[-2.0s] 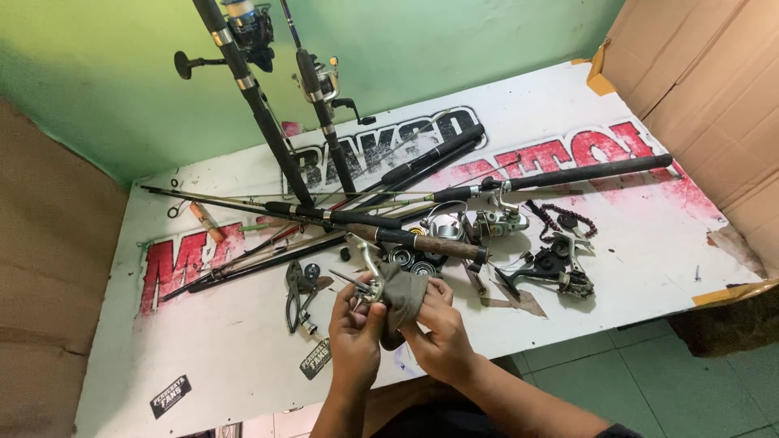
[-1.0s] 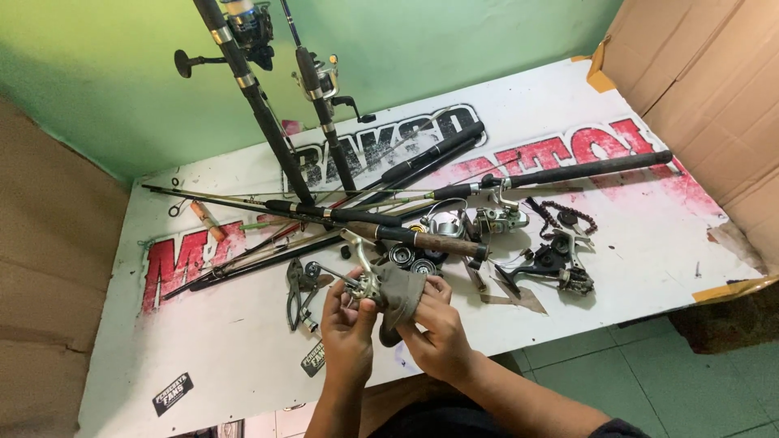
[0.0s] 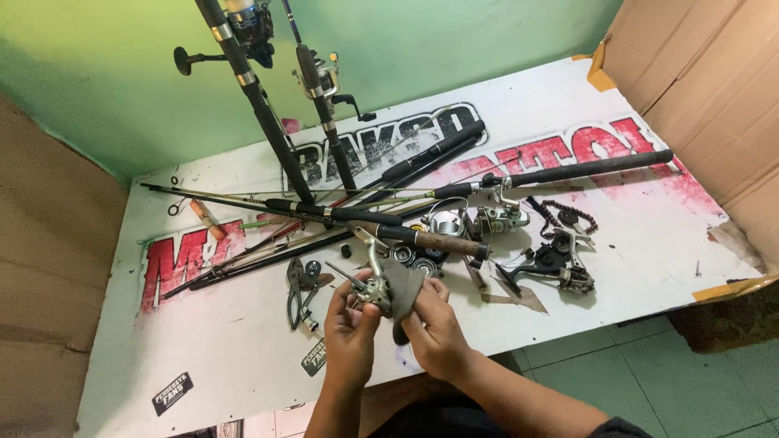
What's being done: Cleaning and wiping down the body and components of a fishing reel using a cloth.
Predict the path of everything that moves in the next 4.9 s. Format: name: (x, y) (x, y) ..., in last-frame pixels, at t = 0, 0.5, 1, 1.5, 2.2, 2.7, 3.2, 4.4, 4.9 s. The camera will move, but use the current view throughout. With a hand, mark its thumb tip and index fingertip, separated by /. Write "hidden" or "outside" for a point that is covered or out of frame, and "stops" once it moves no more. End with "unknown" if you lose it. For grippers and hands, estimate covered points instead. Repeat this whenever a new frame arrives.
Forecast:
right hand: (399, 309)/(384, 306) (398, 322)/(386, 321) (395, 310)/(382, 305) (395, 329)/(383, 321) (390, 327)/(379, 323) (392, 323)/(379, 317) (393, 323)/(380, 319) (404, 308)/(389, 306) (401, 317)/(386, 309)

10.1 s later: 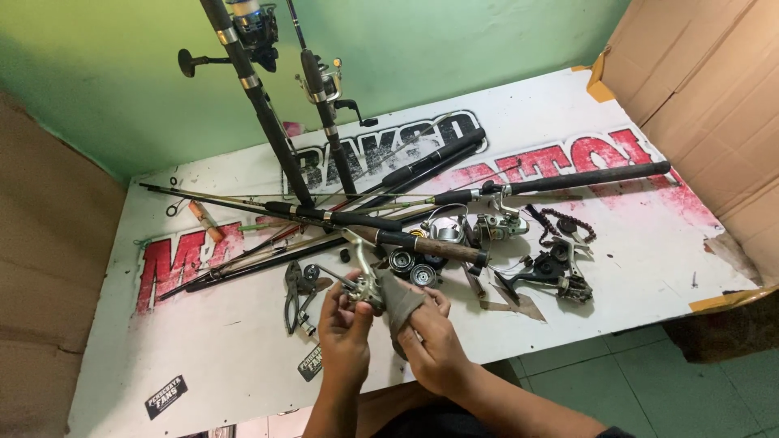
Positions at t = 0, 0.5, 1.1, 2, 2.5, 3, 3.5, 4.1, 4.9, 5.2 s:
left hand: (368, 303)/(359, 273) (372, 306)/(365, 274) (367, 305)/(358, 274) (366, 300)/(357, 269) (370, 300)/(356, 270) (378, 305)/(364, 273) (375, 303)/(365, 272) (364, 300)/(370, 267) (362, 298)/(382, 275) (364, 299)/(381, 274)

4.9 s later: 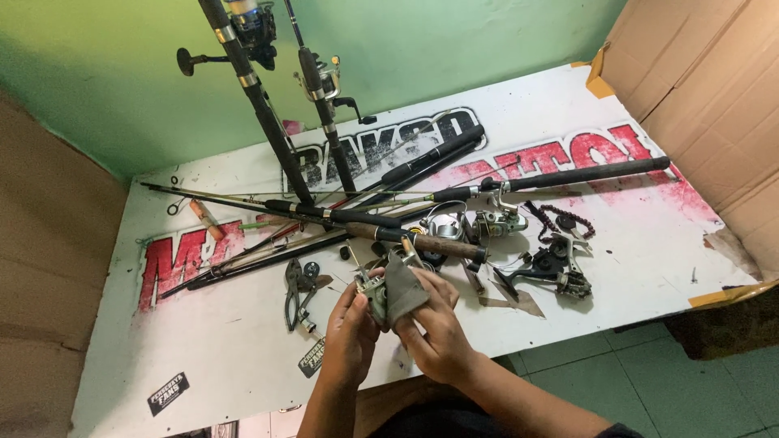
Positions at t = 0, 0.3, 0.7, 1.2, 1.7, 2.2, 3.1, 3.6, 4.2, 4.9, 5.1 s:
left hand: (363, 296)/(382, 272) (364, 296)/(382, 272) (362, 297)/(379, 271) (373, 302)/(387, 277) (367, 302)/(379, 271) (368, 301)/(379, 270) (372, 303)/(379, 271) (384, 308)/(385, 273) (380, 312)/(381, 274) (377, 310)/(378, 272) (381, 315)/(379, 274)
right hand: (398, 319)/(385, 301) (397, 317)/(385, 302) (396, 322)/(385, 309) (397, 317)/(381, 298) (399, 320)/(386, 299) (396, 317)/(386, 285) (399, 315)/(390, 303) (401, 308)/(393, 294) (399, 310)/(389, 295) (393, 313)/(382, 297) (398, 309)/(388, 291)

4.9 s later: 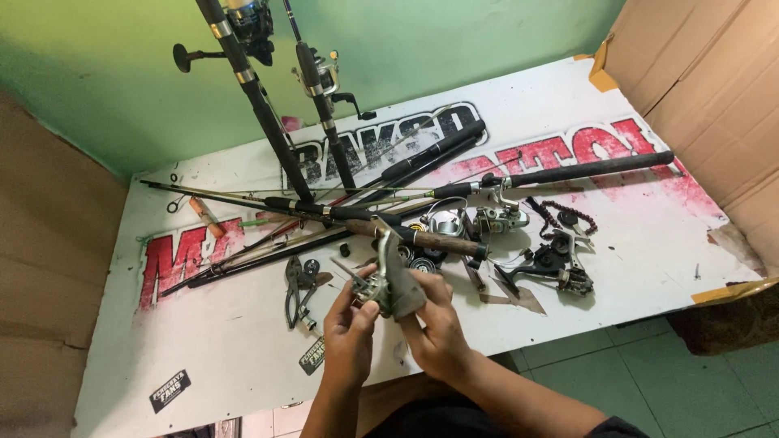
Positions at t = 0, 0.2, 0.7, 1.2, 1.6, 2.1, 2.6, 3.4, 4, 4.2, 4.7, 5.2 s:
silver fishing reel body: (376, 290) (378, 290) (375, 288) (375, 288) (376, 288) (375, 285) (376, 283) (372, 278) (370, 274) (371, 272) (379, 267) (379, 261)
left hand: (376, 306)/(377, 269) (380, 311)/(377, 271) (374, 305)/(373, 268) (377, 308)/(375, 268) (377, 310)/(374, 268) (376, 305)/(370, 265) (380, 304)/(367, 265) (379, 297)/(363, 260) (379, 294)/(363, 258) (377, 293)/(364, 257) (384, 285)/(373, 250) (384, 279)/(370, 248)
right hand: (392, 309)/(381, 294) (397, 305)/(387, 288) (392, 314)/(382, 296) (390, 309)/(379, 297) (391, 311)/(383, 292) (392, 309)/(382, 295) (394, 308)/(389, 282) (392, 315)/(382, 296) (394, 313)/(383, 297) (392, 313)/(382, 304) (393, 295)/(385, 276) (399, 288)/(382, 277)

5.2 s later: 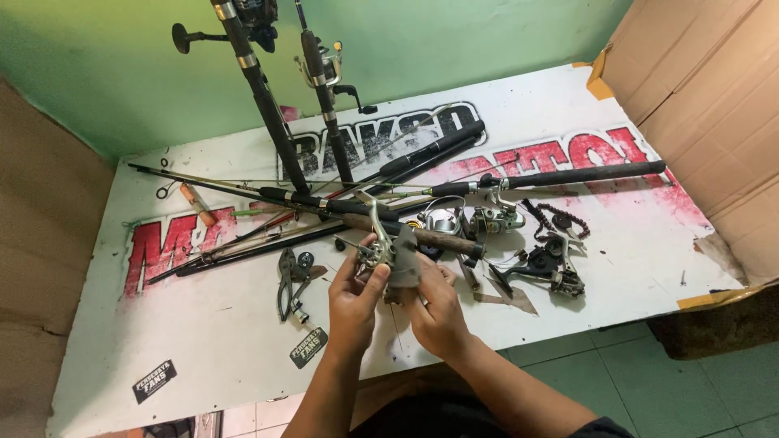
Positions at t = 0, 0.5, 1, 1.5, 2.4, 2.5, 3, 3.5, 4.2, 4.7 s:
right hand: (402, 279)/(385, 267) (399, 292)/(386, 292) (397, 294)/(383, 283) (398, 286)/(386, 289) (399, 290)/(385, 290) (399, 290)/(384, 286) (397, 290)/(387, 290) (400, 285)/(387, 282) (396, 299)/(384, 286) (400, 291)/(386, 285)

